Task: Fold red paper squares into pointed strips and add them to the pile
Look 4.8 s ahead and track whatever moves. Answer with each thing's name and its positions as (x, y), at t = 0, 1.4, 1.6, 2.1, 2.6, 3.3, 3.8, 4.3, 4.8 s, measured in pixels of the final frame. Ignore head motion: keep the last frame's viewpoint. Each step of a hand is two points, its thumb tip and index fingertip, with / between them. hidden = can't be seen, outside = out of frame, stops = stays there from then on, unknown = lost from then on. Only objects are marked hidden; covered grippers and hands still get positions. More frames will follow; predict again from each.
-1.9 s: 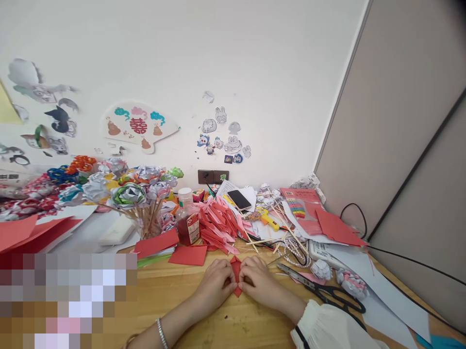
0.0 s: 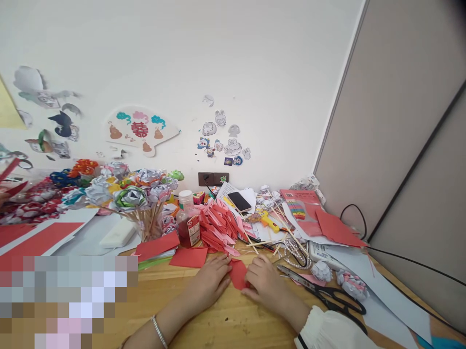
red folding paper: (238, 274) (236, 268) (235, 269) (235, 268) (235, 266) (239, 268) (237, 270) (234, 285) (232, 281)
left hand: (228, 281)/(235, 271) (225, 269)/(226, 275) (226, 267)/(226, 273) (224, 266)/(224, 273) (224, 268)/(225, 271) (228, 275)/(233, 274) (223, 274)/(227, 280) (233, 290)/(238, 266) (229, 289)/(226, 283)
right hand: (241, 293)/(247, 286) (246, 271)/(247, 275) (247, 270)/(247, 274) (248, 270)/(246, 274) (239, 271)/(233, 269) (256, 277)/(246, 279) (260, 279)/(247, 283) (238, 295)/(225, 297) (243, 282)/(240, 274)

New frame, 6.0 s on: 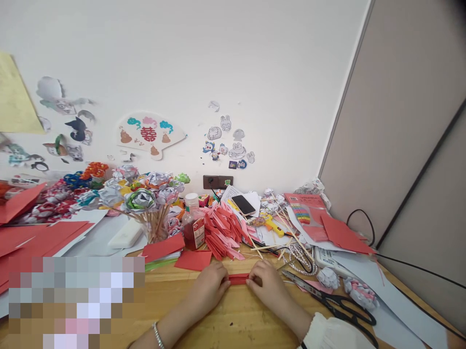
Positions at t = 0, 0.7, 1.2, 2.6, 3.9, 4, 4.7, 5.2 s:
red folding paper: (238, 279) (238, 278) (239, 280) (238, 282) (236, 279) (237, 280) (237, 272) (235, 269)
left hand: (226, 280)/(228, 285) (225, 278)/(225, 283) (225, 279)/(229, 278) (235, 276)/(230, 288) (237, 279)/(230, 288) (238, 277)/(231, 289) (231, 269)/(221, 277) (226, 259)/(217, 272)
right hand: (250, 281)/(250, 284) (241, 283)/(242, 285) (254, 283)/(246, 280) (241, 278)/(240, 283) (236, 280)/(242, 283) (237, 279)/(244, 284) (245, 271)/(250, 286) (248, 270)/(248, 283)

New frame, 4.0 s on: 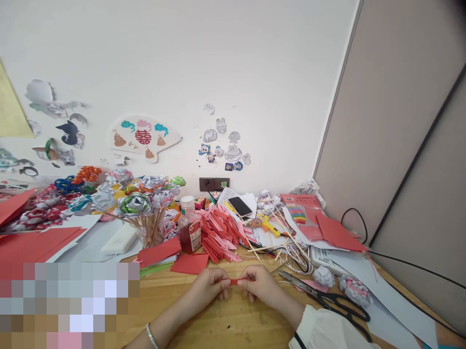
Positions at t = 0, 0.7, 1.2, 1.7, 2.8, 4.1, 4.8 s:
red folding paper: (234, 282) (234, 274) (232, 272) (244, 222) hidden hidden hidden
red folding paper: (190, 264) (190, 264) (190, 264) (197, 264) (199, 256) (234, 282) (234, 276)
left hand: (236, 279)/(228, 291) (228, 272)/(219, 280) (223, 261)/(214, 276) (197, 271)/(192, 265) (194, 261)/(195, 266) (243, 310)/(241, 313) (232, 295)/(236, 285)
right hand: (235, 281)/(241, 286) (242, 273)/(248, 288) (245, 272)/(246, 285) (251, 230)/(249, 237) (241, 259)/(238, 264) (249, 280)/(249, 287) (250, 276)/(247, 278)

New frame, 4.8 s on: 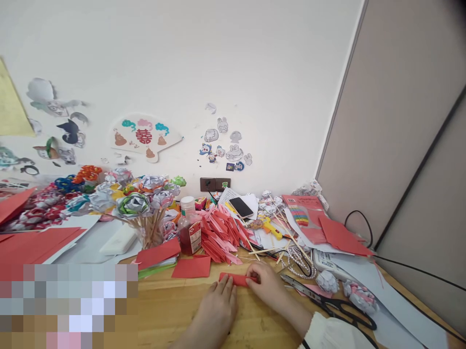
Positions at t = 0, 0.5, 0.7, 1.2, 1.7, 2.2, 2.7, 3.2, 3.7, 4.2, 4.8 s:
left hand: (232, 298)/(236, 288) (230, 300)/(234, 285) (230, 299)/(234, 284) (230, 301)/(234, 284) (229, 300)/(235, 284) (229, 301)/(235, 284) (230, 302)/(235, 284) (225, 301)/(228, 283) (229, 283)/(234, 278) (236, 289)/(236, 298) (233, 302)/(236, 308)
right hand: (250, 279)/(247, 281) (247, 278)/(246, 281) (247, 278)/(246, 281) (246, 278)/(245, 281) (247, 277)/(245, 280) (246, 277)/(244, 279) (242, 290)/(236, 289) (261, 292)/(253, 292) (246, 298)/(242, 296) (247, 288)/(238, 294) (242, 303)/(239, 301)

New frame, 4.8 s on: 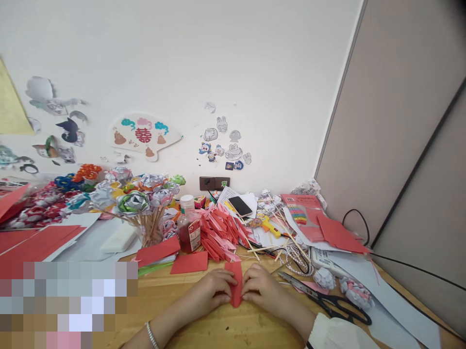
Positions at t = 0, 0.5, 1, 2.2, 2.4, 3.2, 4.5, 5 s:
left hand: (231, 299)/(235, 304) (232, 292)/(234, 296) (235, 293)/(234, 294) (221, 272)/(230, 266) (226, 284)/(238, 272) (235, 294)/(232, 296) (233, 303)/(229, 305) (233, 295)/(231, 299)
right hand: (240, 299)/(237, 298) (239, 293)/(239, 292) (241, 293)/(239, 296) (244, 315)/(242, 314) (252, 315)/(248, 315) (238, 288)/(244, 295) (241, 305)/(240, 303) (242, 292)/(242, 295)

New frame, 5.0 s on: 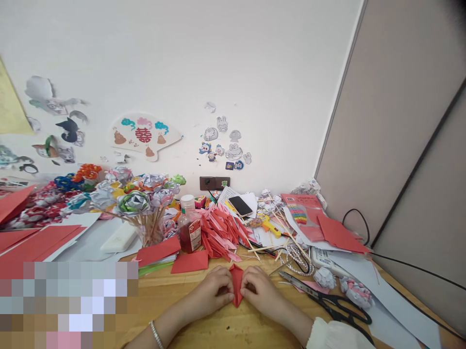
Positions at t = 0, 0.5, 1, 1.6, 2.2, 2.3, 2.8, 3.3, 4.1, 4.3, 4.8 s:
red folding paper: (237, 285) (236, 282) (237, 280) (238, 279) (238, 281) (236, 282) (237, 286) (238, 280) (239, 277) stops
left hand: (233, 294)/(231, 298) (232, 289)/(233, 293) (235, 289)/(233, 293) (235, 291)/(232, 292) (232, 288)/(229, 288) (227, 284)/(227, 282) (227, 282)/(236, 279) (229, 281)/(224, 291) (230, 276)/(229, 281) (230, 277)/(229, 280) (228, 277)/(225, 280)
right hand: (243, 291)/(242, 294) (244, 291)/(242, 293) (243, 288)/(240, 291) (242, 307)/(238, 309) (244, 308)/(240, 307) (244, 308)/(240, 307) (243, 319)/(247, 300) (251, 286)/(251, 285) (252, 279)/(251, 282) (243, 283)/(240, 283) (266, 280)/(255, 280)

